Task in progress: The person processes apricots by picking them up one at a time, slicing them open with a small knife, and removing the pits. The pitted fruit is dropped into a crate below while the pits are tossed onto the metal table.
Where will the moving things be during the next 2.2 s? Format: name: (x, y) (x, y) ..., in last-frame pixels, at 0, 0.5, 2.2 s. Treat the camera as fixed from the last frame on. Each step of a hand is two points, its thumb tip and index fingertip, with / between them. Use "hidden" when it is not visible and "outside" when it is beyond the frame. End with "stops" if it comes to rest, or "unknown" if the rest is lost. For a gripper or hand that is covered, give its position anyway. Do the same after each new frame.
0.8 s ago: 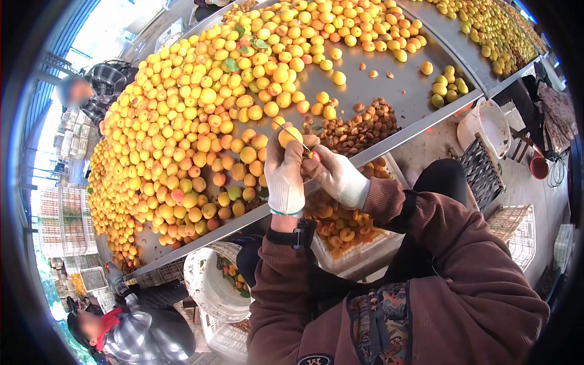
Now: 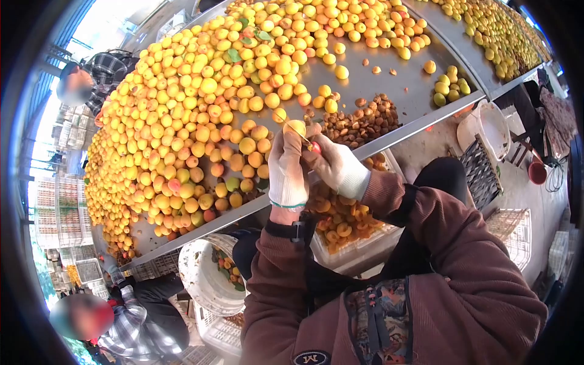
small curved knife with red handle: (306, 141) (296, 143) (304, 189)
left hand: (288, 129)/(303, 122) (287, 133)/(298, 129) (322, 164)/(332, 156)
right hand: (304, 154)/(309, 140) (311, 160)/(314, 139) (323, 172)/(327, 160)

